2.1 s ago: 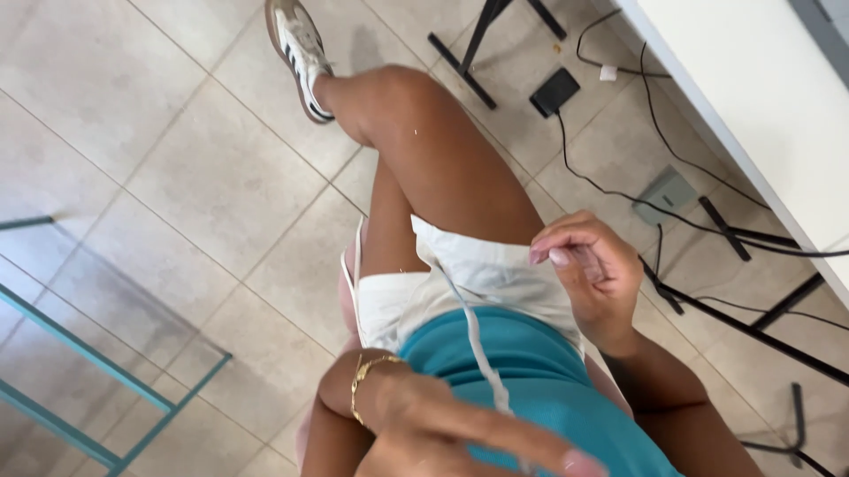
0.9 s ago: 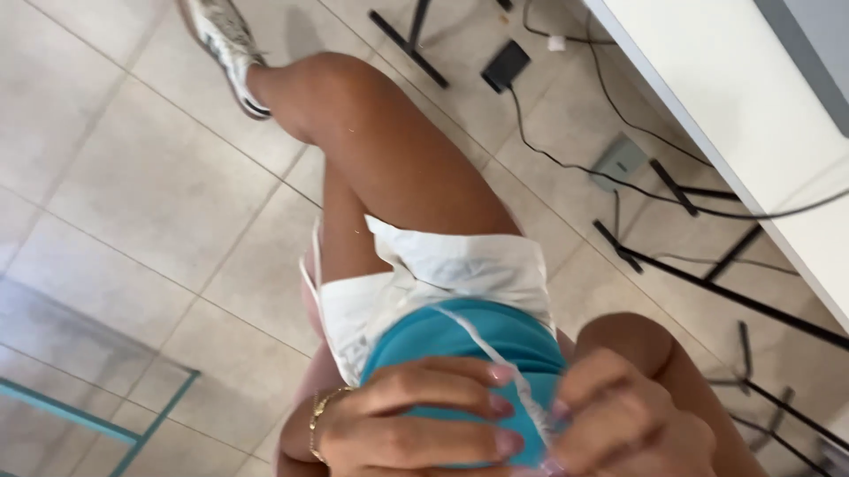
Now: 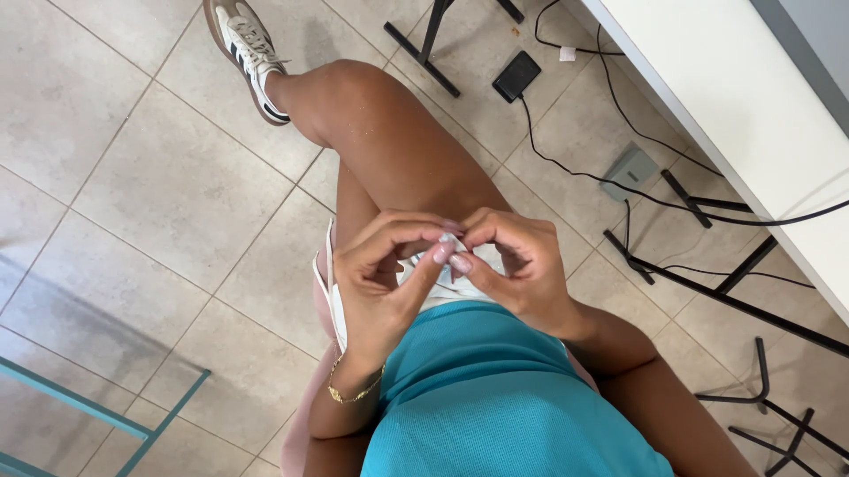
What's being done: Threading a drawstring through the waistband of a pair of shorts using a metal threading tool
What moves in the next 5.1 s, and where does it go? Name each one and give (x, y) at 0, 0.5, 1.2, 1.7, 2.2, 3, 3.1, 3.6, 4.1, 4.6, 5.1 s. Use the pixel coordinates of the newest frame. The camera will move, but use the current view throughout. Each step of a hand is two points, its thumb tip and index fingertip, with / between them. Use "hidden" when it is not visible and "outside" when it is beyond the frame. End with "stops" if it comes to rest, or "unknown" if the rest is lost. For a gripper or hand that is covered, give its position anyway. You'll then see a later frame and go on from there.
pale blue fabric drawstring: (452, 244) (434, 232) (443, 206) (434, 206) (443, 217) (433, 236) (437, 243) (451, 238) (458, 231) (464, 226) (468, 226)
metal scissors: hidden hidden hidden outside outside (499, 241) (497, 244) (498, 247) (502, 246) (507, 245) (505, 251)
left hand: (451, 242)/(446, 232) (408, 199)/(407, 201) (424, 187)/(426, 170) (420, 194)/(420, 180) (426, 201)/(425, 187) (435, 240)/(431, 238) (443, 246)/(434, 243) (447, 250)/(435, 245) (449, 250)/(439, 246) (448, 247)/(438, 233) (450, 258)/(442, 250)
right hand: (450, 258)/(455, 260) (452, 262)/(439, 268) (511, 103)/(499, 82) outside outside (484, 274)/(488, 203) (475, 268)/(488, 209) (472, 259)/(491, 224) (487, 253)/(504, 230) (494, 249)/(512, 231) (477, 265)/(499, 230)

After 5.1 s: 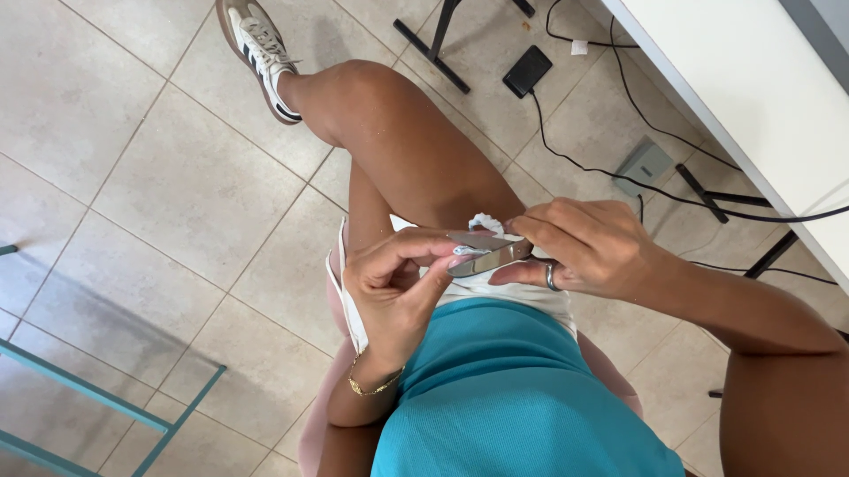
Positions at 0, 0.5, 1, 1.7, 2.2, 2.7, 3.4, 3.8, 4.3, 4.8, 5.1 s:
pale blue fabric drawstring: (480, 224) (483, 224) (485, 219) (489, 218) (474, 253) (472, 253) (421, 175) (436, 183) (393, 158) (377, 175) (377, 169)
metal scissors: (517, 249) (519, 253) (521, 251) (528, 249) (563, 218) (753, 18) (700, 25) stops
left hand: (463, 256)/(455, 248) (462, 259)/(458, 253) (482, 263)/(476, 255) (490, 267)/(479, 256) (481, 263)/(480, 255) (469, 257)/(465, 260) (354, 159)/(356, 157) (392, 185)/(398, 167) (391, 176)/(415, 147) (305, 118)/(349, 109) (279, 80)/(319, 74)
right hand: (489, 263)/(511, 228) (502, 263)/(522, 238) (497, 268)/(518, 235) (508, 257)/(528, 238) (534, 242)/(555, 188) (734, 30)/(757, 16) (440, 243)/(422, 191) (444, 213)/(441, 226) (451, 245)/(438, 254) (470, 262)/(458, 273) (486, 270)/(475, 282)

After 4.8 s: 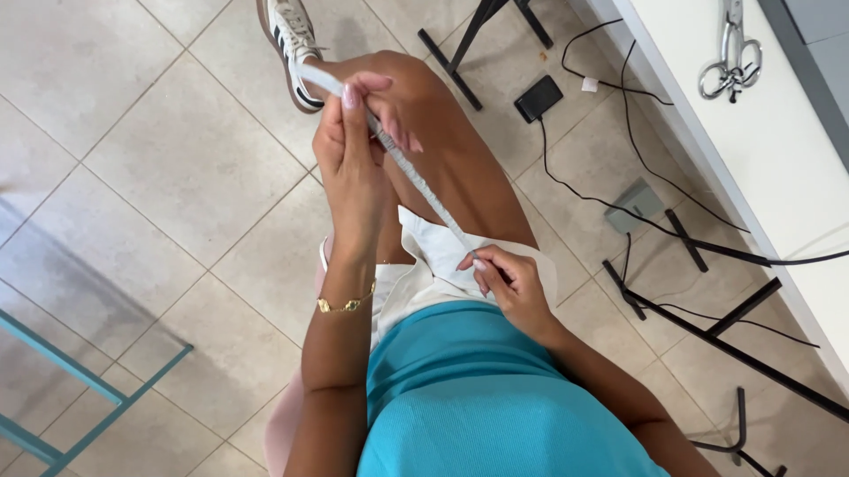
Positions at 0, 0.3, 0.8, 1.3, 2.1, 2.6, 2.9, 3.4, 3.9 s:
pale blue fabric drawstring: (402, 162) (401, 157) (410, 162) (420, 163) (480, 208) (485, 235) (494, 237) (511, 226) (509, 223)
left hand: (349, 92)/(390, 92) (327, 53)/(365, 56) (321, 24)/(355, 20) (344, 24)/outside (482, 218)/(484, 190) (471, 244)/(478, 224) (465, 247)/(456, 260) (457, 262)/(447, 266) (466, 249)/(483, 243)
right hand: (476, 262)/(462, 272) (488, 273)/(475, 284) (499, 285)/(485, 296) (506, 288)/(491, 300) (492, 216)/(476, 217) (487, 238)/(481, 247) (487, 249)/(490, 263) (508, 263)/(507, 276) (502, 253)/(500, 264)

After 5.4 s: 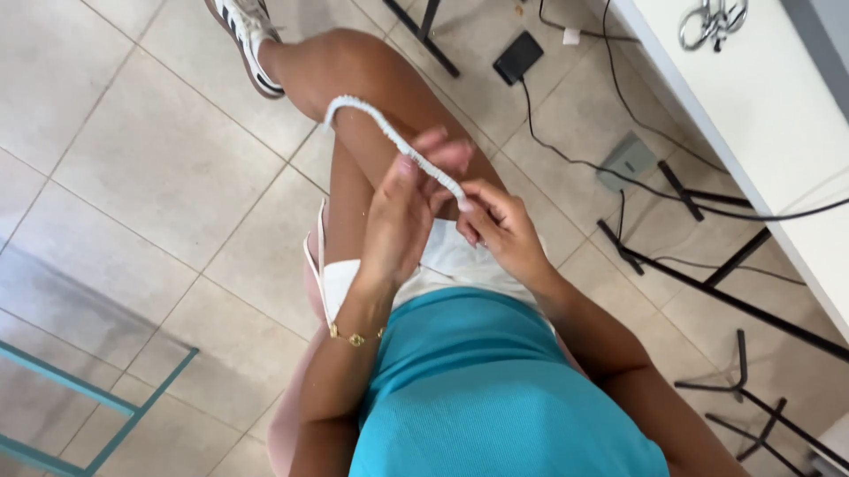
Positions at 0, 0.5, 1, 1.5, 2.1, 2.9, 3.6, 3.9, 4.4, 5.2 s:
pale blue fabric drawstring: (398, 140) (383, 139) (397, 173) (356, 153) (373, 183) (495, 226) (505, 224) (505, 226) (503, 228) (498, 223)
left hand: (396, 158)/(430, 130) (357, 119)/(380, 111) (343, 106)/(372, 117) (257, 71)/(289, 75) (329, 148)/(366, 148) (490, 235)/(487, 215) (490, 232)/(494, 216) (488, 232)/(492, 221) (494, 234)/(496, 222) (487, 234)/(488, 218)
right hand: (459, 205)/(444, 198) (448, 214)/(435, 206) (443, 221)/(427, 240) (463, 246)/(458, 271) (498, 200)/(495, 192) (506, 221)/(517, 204) (513, 217)/(523, 208) (508, 223)/(516, 216) (505, 225)/(513, 218) (508, 218)/(511, 203)

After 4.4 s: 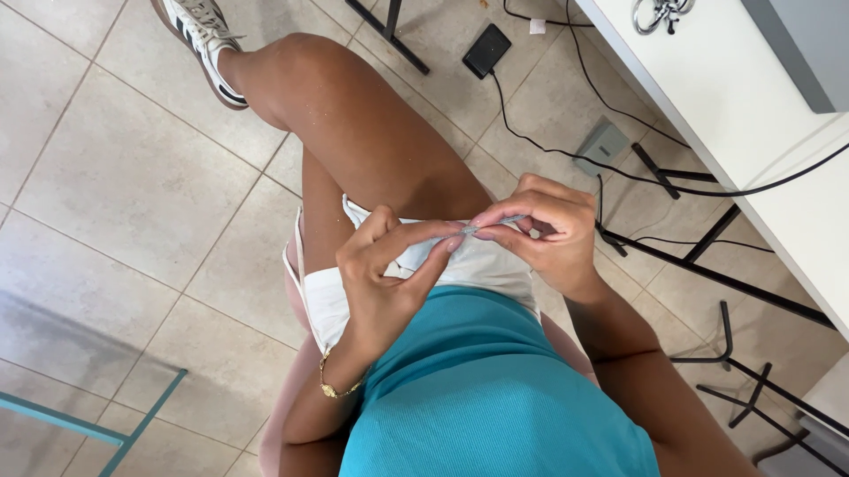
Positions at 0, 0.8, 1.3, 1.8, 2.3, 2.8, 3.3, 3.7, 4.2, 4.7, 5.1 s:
pale blue fabric drawstring: (468, 229) (463, 225) (461, 219) (448, 220) (447, 220) (436, 217) (452, 209) (450, 196) (460, 193) (471, 191) (462, 198)
left hand: (459, 236)/(460, 225) (453, 236)/(453, 221) (437, 230)/(440, 216) (429, 231)/(429, 216) (429, 234)/(424, 215) (418, 228)/(406, 214) (428, 219)/(441, 216) (412, 218)/(418, 200) (410, 219)/(425, 215) (420, 226)/(436, 225) (399, 239)/(414, 236)
right hand: (471, 226)/(477, 219) (473, 219)/(474, 204) (504, 199)/(505, 185) (532, 189)/(533, 182) (556, 177)/(553, 174) (552, 178)/(549, 178) (554, 140)/(544, 123) (581, 117)/(579, 94) (575, 101)/(575, 79) (605, 75)/(609, 46) (606, 102)/(606, 86)

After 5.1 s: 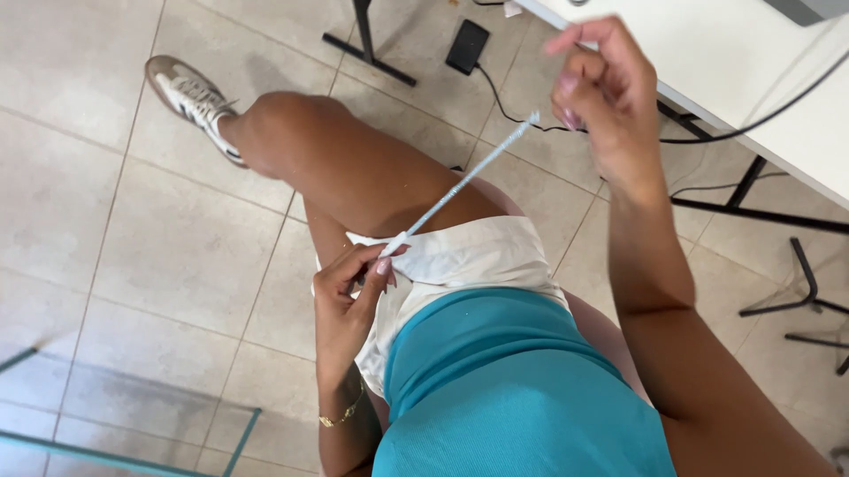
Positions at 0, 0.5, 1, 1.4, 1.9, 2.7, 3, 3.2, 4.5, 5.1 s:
pale blue fabric drawstring: (438, 205) (419, 253) (438, 258) (467, 241) (508, 206) (535, 182) (545, 187) (534, 178) (526, 205) (476, 206)
left hand: (389, 257)/(405, 250) (403, 263)/(414, 260) (415, 289)/(425, 293) (438, 295)/(450, 304) (427, 297)/(446, 313) (429, 305)/(450, 319) (431, 320)/(451, 330) (412, 300)/(438, 306) (396, 354)/(399, 380) (430, 257)/(412, 209)
right hand: (555, 79)/(549, 64) (437, 247)/(446, 261) (501, 195)/(515, 228) (536, 160)/(545, 199) (615, 82)/(624, 139) (705, 13)/(683, 72) (739, 4)/(710, 60) (719, 25)/(684, 25) outside/(755, 22) (545, 116)/(549, 136)

